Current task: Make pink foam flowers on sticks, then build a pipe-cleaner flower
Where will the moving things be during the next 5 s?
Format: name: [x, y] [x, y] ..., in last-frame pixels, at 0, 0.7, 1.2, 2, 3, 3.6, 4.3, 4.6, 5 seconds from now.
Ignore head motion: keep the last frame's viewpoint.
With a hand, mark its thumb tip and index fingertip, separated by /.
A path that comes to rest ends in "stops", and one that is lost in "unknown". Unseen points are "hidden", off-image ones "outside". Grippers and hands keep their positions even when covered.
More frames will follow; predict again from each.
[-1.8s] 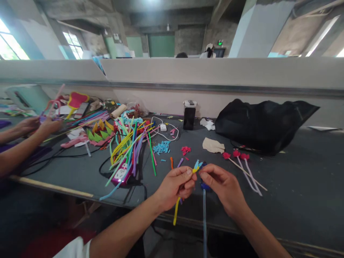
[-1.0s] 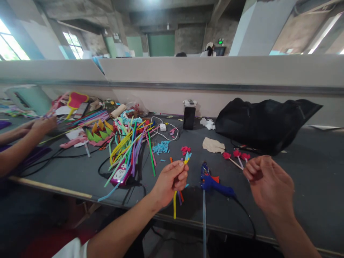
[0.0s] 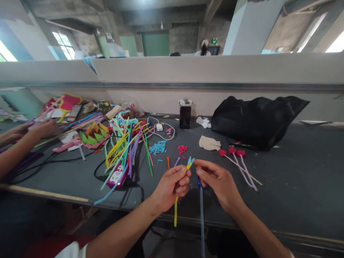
yellow pipe-cleaner flower with blue petals: [189, 166] [178, 158] [168, 152] [176, 156] [172, 153] [176, 157] [180, 159] [183, 162] [187, 165]
blue hot glue gun: [200, 183] [200, 183] [200, 183] [200, 183] [200, 183] [200, 183] [237, 171] [230, 185] [224, 186]
left hand: [187, 168]/[188, 176] [179, 161]/[183, 165] [172, 155]/[175, 159] [178, 159]/[182, 165] [174, 156]/[178, 161] [178, 159]/[182, 161] [181, 161]/[186, 164] [185, 164]/[188, 166] [189, 167]/[191, 170]
right hand: [198, 170]/[194, 162] [241, 152]/[238, 159] unknown

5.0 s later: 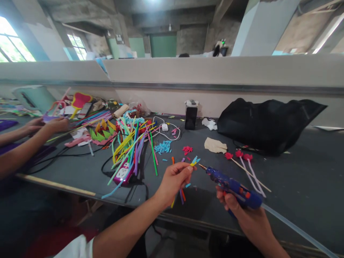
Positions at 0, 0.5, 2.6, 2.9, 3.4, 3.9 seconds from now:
yellow pipe-cleaner flower with blue petals: [192, 165] [194, 166] [192, 165] [186, 159] [195, 170] [199, 175]
blue hot glue gun: [232, 188] [230, 189] [246, 194] [216, 183] [207, 187] [207, 187]
left hand: [195, 167]/[196, 171] [196, 169]/[198, 172] [193, 167]/[195, 173] [186, 161]/[190, 166] [194, 173]/[198, 173] [196, 180]/[203, 177]
right hand: [223, 193]/[219, 192] [221, 194]/[220, 193] [226, 196]/[231, 184] [221, 188]/[221, 186] [216, 177]/[214, 167] [209, 177]/[208, 173]

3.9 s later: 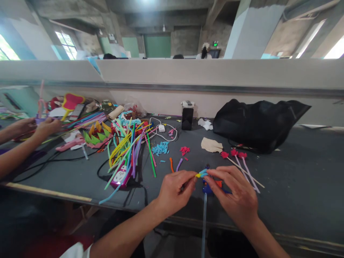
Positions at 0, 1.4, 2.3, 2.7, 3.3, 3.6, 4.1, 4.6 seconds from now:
yellow pipe-cleaner flower with blue petals: [198, 176] [200, 178] [183, 164] [153, 149] [154, 151] [159, 152] [162, 151] [171, 156]
left hand: [196, 180]/[202, 178] [197, 182]/[202, 179] [182, 166]/[187, 166] [155, 153]/[160, 153] [155, 154]/[160, 154] [160, 155]/[165, 155] [163, 155]/[168, 156] [173, 158]/[177, 160]
right hand: [208, 177]/[207, 173] [210, 178]/[210, 182] [249, 179]/[247, 174] [203, 168]/[202, 168] [167, 153]/[168, 149] [168, 151]/[169, 148] [165, 155]/[166, 151] [190, 163]/[187, 163]

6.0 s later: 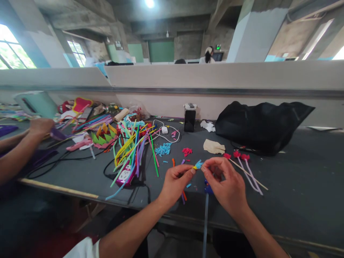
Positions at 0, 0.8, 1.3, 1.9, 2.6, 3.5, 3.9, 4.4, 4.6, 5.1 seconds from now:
yellow pipe-cleaner flower with blue petals: [195, 168] [194, 168] [191, 165] [185, 160] [186, 162] [195, 171] [196, 172] [177, 155] [155, 148] [154, 151]
left hand: [196, 171]/[198, 172] [196, 171]/[197, 171] [193, 167]/[195, 168] [186, 162]/[191, 165] [187, 163]/[191, 167] [198, 173]/[200, 175] [198, 174]/[200, 175] [178, 158]/[181, 159] [157, 150]/[161, 150] [155, 152]/[159, 155]
right hand: [205, 167]/[207, 167] [204, 167]/[206, 165] [205, 169]/[204, 163] [210, 165]/[206, 166] [200, 172]/[198, 171] [204, 169]/[202, 168] [205, 169]/[204, 169] [208, 166]/[208, 161] [188, 164]/[186, 165] [159, 161]/[160, 155]

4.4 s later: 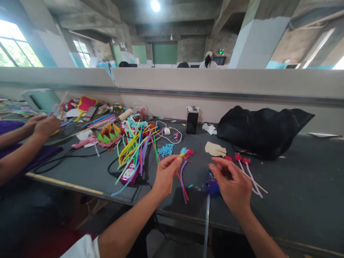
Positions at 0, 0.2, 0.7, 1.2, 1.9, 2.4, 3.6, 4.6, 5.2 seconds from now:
yellow pipe-cleaner flower with blue petals: [181, 156] [160, 148] [159, 151] [185, 161] [196, 167] [197, 168] [198, 171] [199, 171] [195, 165]
left hand: [182, 158]/[185, 160] [162, 150]/[166, 150] [160, 152]/[164, 155] [186, 161]/[189, 165] [198, 168]/[199, 172] [199, 170]/[199, 173] [201, 172]/[201, 175] [201, 173]/[202, 175] [196, 167]/[198, 172]
right hand: [211, 166]/[211, 162] [191, 164]/[189, 165] [163, 160]/[163, 155] [202, 168]/[197, 166] [204, 168]/[202, 166] [205, 167]/[204, 167] [205, 168]/[205, 171] [207, 168]/[205, 168] [201, 170]/[201, 167]

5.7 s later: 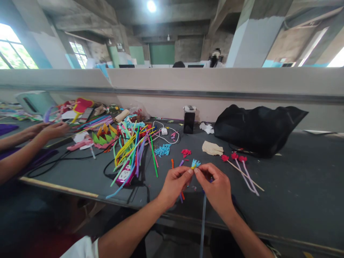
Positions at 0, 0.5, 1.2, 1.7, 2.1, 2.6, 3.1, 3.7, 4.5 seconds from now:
yellow pipe-cleaner flower with blue petals: [193, 168] [172, 153] [184, 161] [186, 162] [187, 163] [187, 162] [187, 162] [184, 161] [154, 150]
blue hot glue gun: [208, 187] [209, 186] [238, 177] [219, 178] [218, 178] [218, 179] [217, 179] [230, 186] [207, 180]
left hand: [194, 170]/[194, 177] [174, 156]/[179, 158] [185, 162]/[190, 166] [187, 164]/[192, 168] [188, 165]/[192, 169] [188, 164]/[192, 169] [188, 164]/[190, 170] [186, 163]/[190, 167] [155, 151]/[160, 153]
right hand: [196, 170]/[197, 175] [218, 189]/[222, 185] [226, 189]/[219, 182] [213, 191]/[210, 187] [212, 190]/[211, 189] [211, 191]/[212, 192] [210, 191]/[211, 193] [215, 198]/[215, 193] [212, 185]/[211, 178]

